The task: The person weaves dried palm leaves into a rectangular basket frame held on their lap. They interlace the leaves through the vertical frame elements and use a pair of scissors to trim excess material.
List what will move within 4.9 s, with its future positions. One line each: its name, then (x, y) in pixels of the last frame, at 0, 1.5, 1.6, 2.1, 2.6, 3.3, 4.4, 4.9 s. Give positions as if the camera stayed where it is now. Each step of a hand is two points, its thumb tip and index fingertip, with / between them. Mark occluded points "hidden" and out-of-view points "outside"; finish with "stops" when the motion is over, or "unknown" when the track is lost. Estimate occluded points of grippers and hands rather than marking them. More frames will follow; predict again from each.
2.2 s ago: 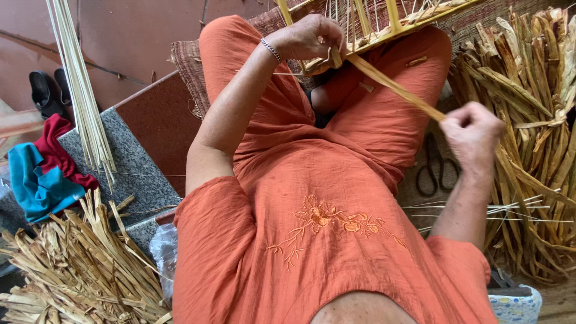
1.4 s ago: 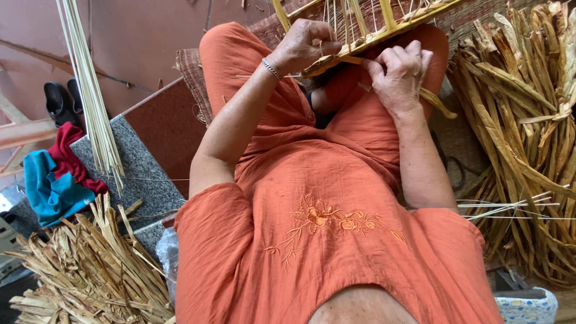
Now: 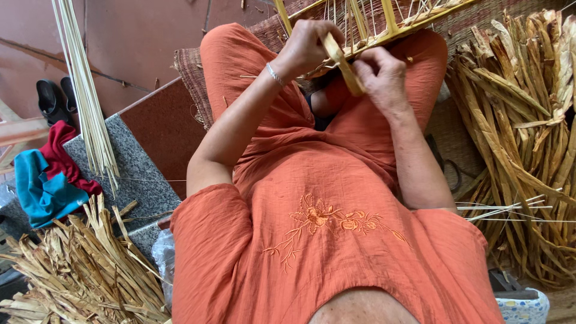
yellow rectangular basket frame: (371, 15) outside outside (381, 5) (382, 2) (378, 9) stops
dried palm leaf strip: (344, 65) (400, 94) (407, 98) (385, 86) (392, 76) (367, 73) (343, 56) (347, 66)
left hand: (339, 48)/(339, 42) (338, 49)/(348, 40) (335, 49)/(349, 41) (343, 66)/(343, 48) (342, 61)/(344, 56) (354, 41)/(353, 19) (344, 55)/(349, 43) (346, 64)/(348, 54)
right hand: (359, 60)/(358, 61) (442, 118)/(443, 123) (462, 125)/(464, 131) (372, 77)/(377, 74) (419, 73)/(413, 73) (373, 65)/(372, 83) (359, 62)/(368, 60) (355, 71)/(363, 69)

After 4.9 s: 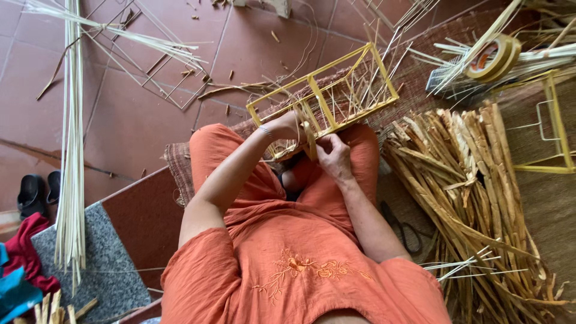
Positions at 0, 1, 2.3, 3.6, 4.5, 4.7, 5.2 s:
dried palm leaf strip: (309, 140) (355, 153) (362, 143) (311, 128) (309, 123) (309, 124) (314, 121)
left hand: (308, 138)/(308, 131) (309, 130)/(319, 123) (301, 132)/(312, 117) (314, 123)/(320, 110) (312, 113)/(312, 110) (319, 124)/(317, 117) (318, 120)/(321, 117)
right hand: (314, 142)/(320, 141) (389, 166)/(390, 157) (366, 147)/(358, 143) (320, 135)/(319, 144) (333, 122)/(336, 121) (328, 127)/(332, 122) (328, 131)/(335, 129)

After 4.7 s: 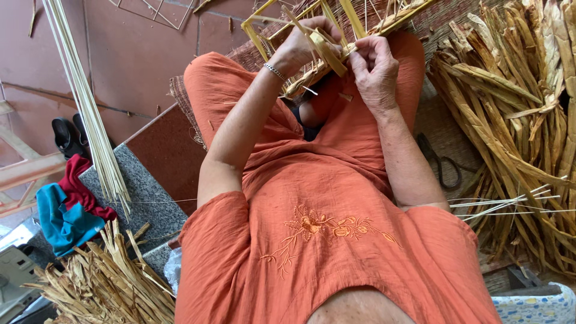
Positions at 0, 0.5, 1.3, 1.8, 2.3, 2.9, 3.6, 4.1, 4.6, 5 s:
dried palm leaf strip: (326, 50) (334, 45) (333, 51) (394, 87) (402, 87) (363, 101) (337, 56) (328, 48) (335, 47) (331, 52)
left hand: (340, 48)/(337, 38) (339, 42)/(344, 36) (338, 36)/(341, 39) (345, 58)/(344, 54) (340, 56)/(337, 53) (330, 44)/(333, 45) (341, 45)/(343, 37) (344, 39)/(340, 34) (345, 51)/(342, 40) (345, 52)/(347, 44)
right hand: (352, 51)/(358, 43) (353, 57)/(362, 53) (375, 68)/(375, 76) (431, 102)/(435, 92) (363, 60)/(372, 71) (368, 92)/(361, 79) (354, 47)/(353, 61) (352, 60)/(363, 59) (351, 59)/(358, 58) (352, 60)/(356, 62)

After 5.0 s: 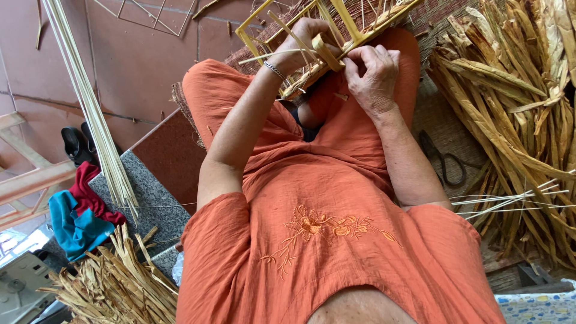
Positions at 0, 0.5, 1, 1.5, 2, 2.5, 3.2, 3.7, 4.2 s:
dried palm leaf strip: (325, 51) (391, 77) (380, 74) (372, 70) (367, 34) (361, 28) (354, 54) (372, 69) (379, 63)
left hand: (340, 50)/(341, 43) (337, 48)/(344, 44) (348, 45)/(351, 41) (345, 44)/(347, 33) (340, 46)/(337, 38) (351, 56)/(354, 48) (324, 40)/(328, 37) (293, 25)/(290, 19) (304, 27)/(310, 13)
right hand: (346, 58)/(351, 60) (437, 91)/(435, 95) (360, 65)/(367, 62) (377, 74)/(371, 69) (356, 63)/(357, 57) (358, 49)/(362, 46) (379, 61)/(389, 55) (400, 64)/(405, 50) (389, 64)/(395, 66)

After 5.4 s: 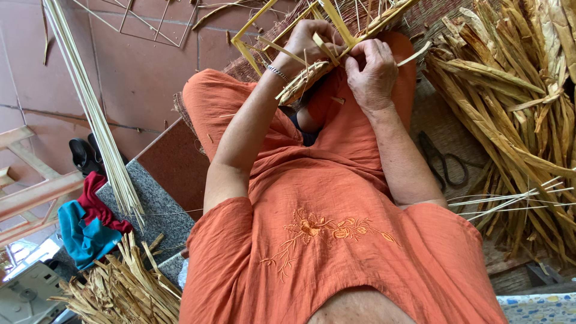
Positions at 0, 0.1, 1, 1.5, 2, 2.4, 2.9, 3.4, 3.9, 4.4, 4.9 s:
dried palm leaf strip: (326, 49) (328, 49) (382, 56) (367, 54) (352, 92) (347, 50) (333, 44) (333, 46) (359, 57) (384, 53) (348, 44)
left hand: (341, 48)/(337, 45) (342, 46)/(340, 43) (340, 54)/(345, 47) (337, 41)/(338, 48) (330, 41)/(335, 43) (342, 51)/(328, 26) (334, 42)/(337, 38) (342, 47)/(341, 42) (337, 45)/(339, 42) (344, 50)/(346, 42) (346, 45)/(348, 39)
right hand: (350, 57)/(356, 55) (349, 57)/(357, 55) (421, 58)/(416, 49) (379, 48)/(381, 56) (355, 82)/(346, 78) (351, 60)/(353, 71) (355, 53)/(357, 50) (347, 59)/(354, 56) (379, 59)/(380, 66) (415, 58)/(418, 60) (354, 54)/(354, 46)

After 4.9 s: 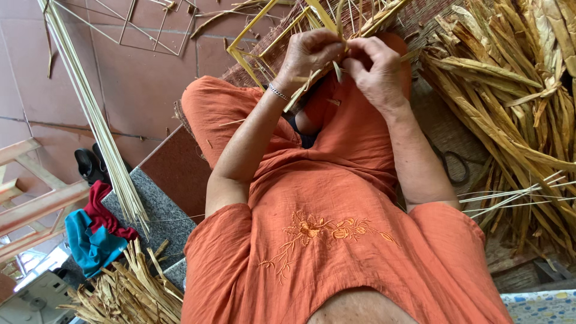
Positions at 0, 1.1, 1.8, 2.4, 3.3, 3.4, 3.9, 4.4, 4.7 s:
dried palm leaf strip: (341, 45) (351, 45) (337, 47) (327, 38) (360, 56) (374, 52) (365, 37) (342, 43) (342, 43)
left hand: (340, 47)/(341, 40) (333, 56)/(337, 48) (322, 15)/(310, 2) (327, 39)/(329, 33) (335, 45)/(334, 42) (335, 44)/(335, 40) (351, 51)/(354, 37) (344, 20)/outside (341, 25)/(349, 16)
right hand: (347, 55)/(347, 47) (342, 44)/(347, 43) (349, 54)/(355, 54) (348, 54)/(355, 54) (383, 50)/(380, 56) (406, 47)/(400, 52) (381, 41)/(384, 43) (356, 49)/(370, 45) (355, 47)/(370, 46)

